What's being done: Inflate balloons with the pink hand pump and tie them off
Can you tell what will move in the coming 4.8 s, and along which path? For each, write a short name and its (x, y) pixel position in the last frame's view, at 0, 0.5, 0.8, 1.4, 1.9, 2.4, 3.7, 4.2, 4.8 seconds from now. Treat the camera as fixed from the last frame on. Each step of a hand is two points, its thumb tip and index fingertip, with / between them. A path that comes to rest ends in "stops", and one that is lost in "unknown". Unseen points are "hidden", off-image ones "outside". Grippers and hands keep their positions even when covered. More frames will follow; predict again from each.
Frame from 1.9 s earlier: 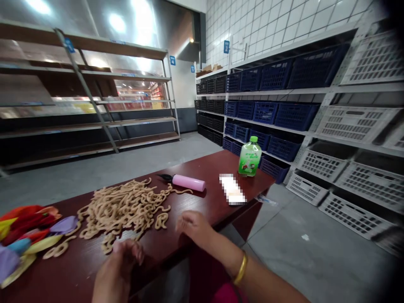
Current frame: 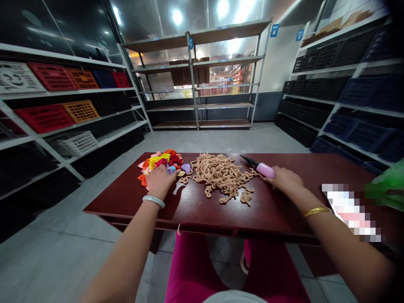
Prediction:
pink hand pump with black nozzle: (264, 170) (264, 159) (233, 164) (238, 154) (235, 165) (232, 168) (232, 167) (235, 166) (240, 165)
lavender balloon: (165, 168) (162, 163) (196, 161) (229, 148) (193, 142) (193, 145) (204, 146) (208, 146) (187, 134)
left hand: (178, 170)/(166, 172) (164, 154)/(165, 157) (200, 152)/(200, 155) (232, 146)/(234, 148) (197, 140)/(199, 137) (197, 141)/(199, 138) (214, 143)/(215, 142) (219, 142)/(220, 146) (205, 139)/(205, 144)
right hand: (263, 178)/(273, 173) (261, 168)/(267, 162) (237, 164)/(228, 161) (241, 147)/(234, 151) (233, 167)/(234, 162) (230, 171)/(232, 168) (231, 170)/(230, 162) (234, 169)/(232, 160) (238, 167)/(239, 160)

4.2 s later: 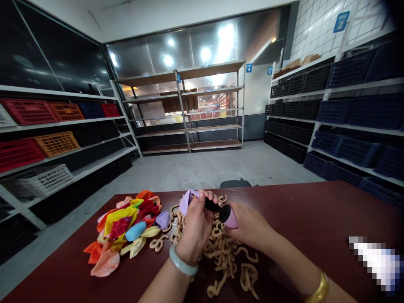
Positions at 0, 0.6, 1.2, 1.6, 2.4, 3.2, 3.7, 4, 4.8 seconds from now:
pink hand pump with black nozzle: (230, 217) (237, 214) (235, 214) (241, 209) (237, 211) (233, 217) (237, 210) stops
lavender balloon: (187, 201) (157, 184) (165, 181) (148, 188) (144, 185) (172, 206) (134, 191) (158, 187) (137, 184)
left hand: (203, 192)/(205, 197) (184, 187)/(184, 193) (194, 188)/(195, 194) (177, 185)/(178, 191) (177, 186)/(178, 192) (207, 196)/(208, 201) (170, 183)/(171, 189) (190, 190)/(192, 195) (174, 184)/(173, 190)
right hand: (228, 226)/(225, 209) (234, 220)/(233, 207) (227, 219)/(231, 206) (232, 215)/(237, 203) (230, 217)/(235, 205) (226, 223)/(231, 211) (230, 217)/(235, 204) stops

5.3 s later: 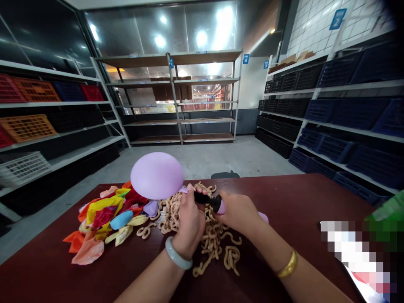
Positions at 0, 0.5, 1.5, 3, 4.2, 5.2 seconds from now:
pink hand pump with black nozzle: (221, 205) (220, 203) (220, 204) (229, 199) (225, 201) (222, 202)
lavender balloon: (157, 176) (124, 169) (138, 194) (127, 175) (105, 175) (107, 174)
left hand: (193, 185)/(193, 189) (172, 177)/(172, 182) (183, 180)/(183, 186) (166, 176)/(163, 179) (165, 175)/(161, 179) (168, 175)/(165, 181)
right hand: (217, 212)/(221, 201) (213, 209)/(219, 199) (213, 212)/(218, 200) (222, 210)/(228, 196) (217, 211)/(222, 197) (216, 212)/(220, 199)

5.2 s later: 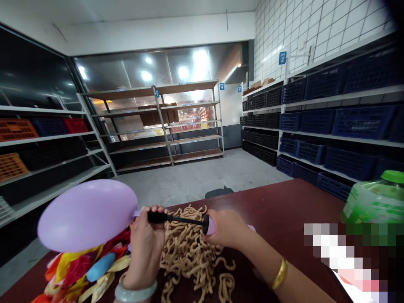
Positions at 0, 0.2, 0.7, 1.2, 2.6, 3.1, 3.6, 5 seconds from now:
lavender balloon: (88, 215) (87, 217) (137, 215) (101, 231) (134, 209) (151, 215) (120, 232) (70, 232)
left hand: (154, 205)/(151, 211) (151, 205)/(147, 211) (184, 212)/(186, 216) (157, 205)/(156, 210) (149, 205)/(153, 208) (183, 209)/(185, 213) (167, 205)/(169, 210) (145, 204)/(147, 210)
right hand: (206, 237)/(209, 221) (208, 235)/(212, 219) (207, 239)/(210, 224) (206, 234)/(210, 221) (209, 233)/(214, 213) (207, 236)/(211, 220) (207, 235)/(213, 219) (212, 233)/(214, 217)

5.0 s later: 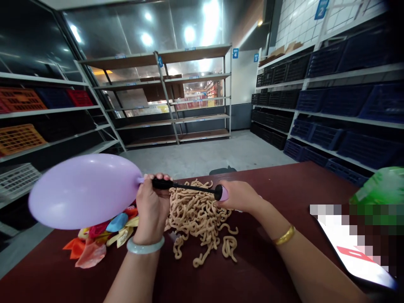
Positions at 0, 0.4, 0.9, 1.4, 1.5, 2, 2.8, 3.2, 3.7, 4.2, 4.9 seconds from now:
pink hand pump with black nozzle: (223, 193) (223, 195) (219, 197) (226, 193) (225, 195) (220, 198) (226, 194) (221, 196) (220, 196) (258, 187) (266, 204)
lavender balloon: (85, 191) (108, 202) (127, 202) (87, 191) (97, 202) (132, 188) (95, 199) (136, 195) (116, 172) (110, 175) (196, 156)
piece of tan cord: (230, 229) (230, 229) (230, 229) (230, 229) (230, 229) (230, 229) (230, 229) (230, 229) (230, 229) (230, 229) (236, 200)
left hand: (154, 173)/(156, 178) (173, 178)/(178, 182) (184, 180)/(189, 184) (155, 173)/(158, 179) (160, 174)/(164, 180) (193, 182)/(198, 186) (164, 174)/(166, 180) (191, 181)/(196, 184) (176, 177)/(177, 181) (166, 181)/(165, 187) (184, 177)/(184, 184)
right hand: (217, 204)/(220, 190) (215, 204)/(220, 192) (210, 207)/(213, 191) (217, 204)/(220, 190) (216, 204)/(220, 191) (210, 207)/(215, 194) (216, 203)/(221, 190) (210, 209)/(214, 188) (212, 202)/(212, 185) (244, 188)/(249, 181) (237, 200)/(238, 196)

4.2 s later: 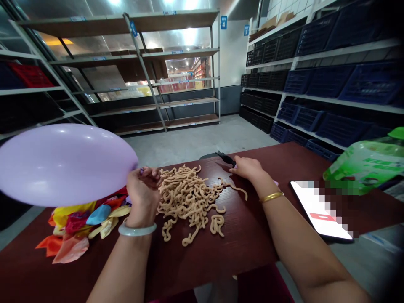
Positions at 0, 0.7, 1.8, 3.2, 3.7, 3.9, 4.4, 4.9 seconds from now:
pink hand pump with black nozzle: (243, 168) (251, 183) stops
lavender balloon: (68, 166) (178, 139) (181, 131) (185, 129) (157, 140) (183, 139) (182, 138) (173, 129)
piece of tan cord: (237, 188) (223, 182) (192, 182) (178, 176) (178, 174) (182, 178) (190, 180) (191, 179)
left hand: (145, 168)/(145, 175) (166, 163)/(167, 171) unknown
right hand: (230, 170)/(235, 163) (223, 182)/(224, 178) (192, 183)/(191, 184) (169, 174)/(170, 174) (182, 175)/(182, 179) (181, 178)/(179, 183) (190, 177)/(189, 177) (194, 174)/(192, 174)

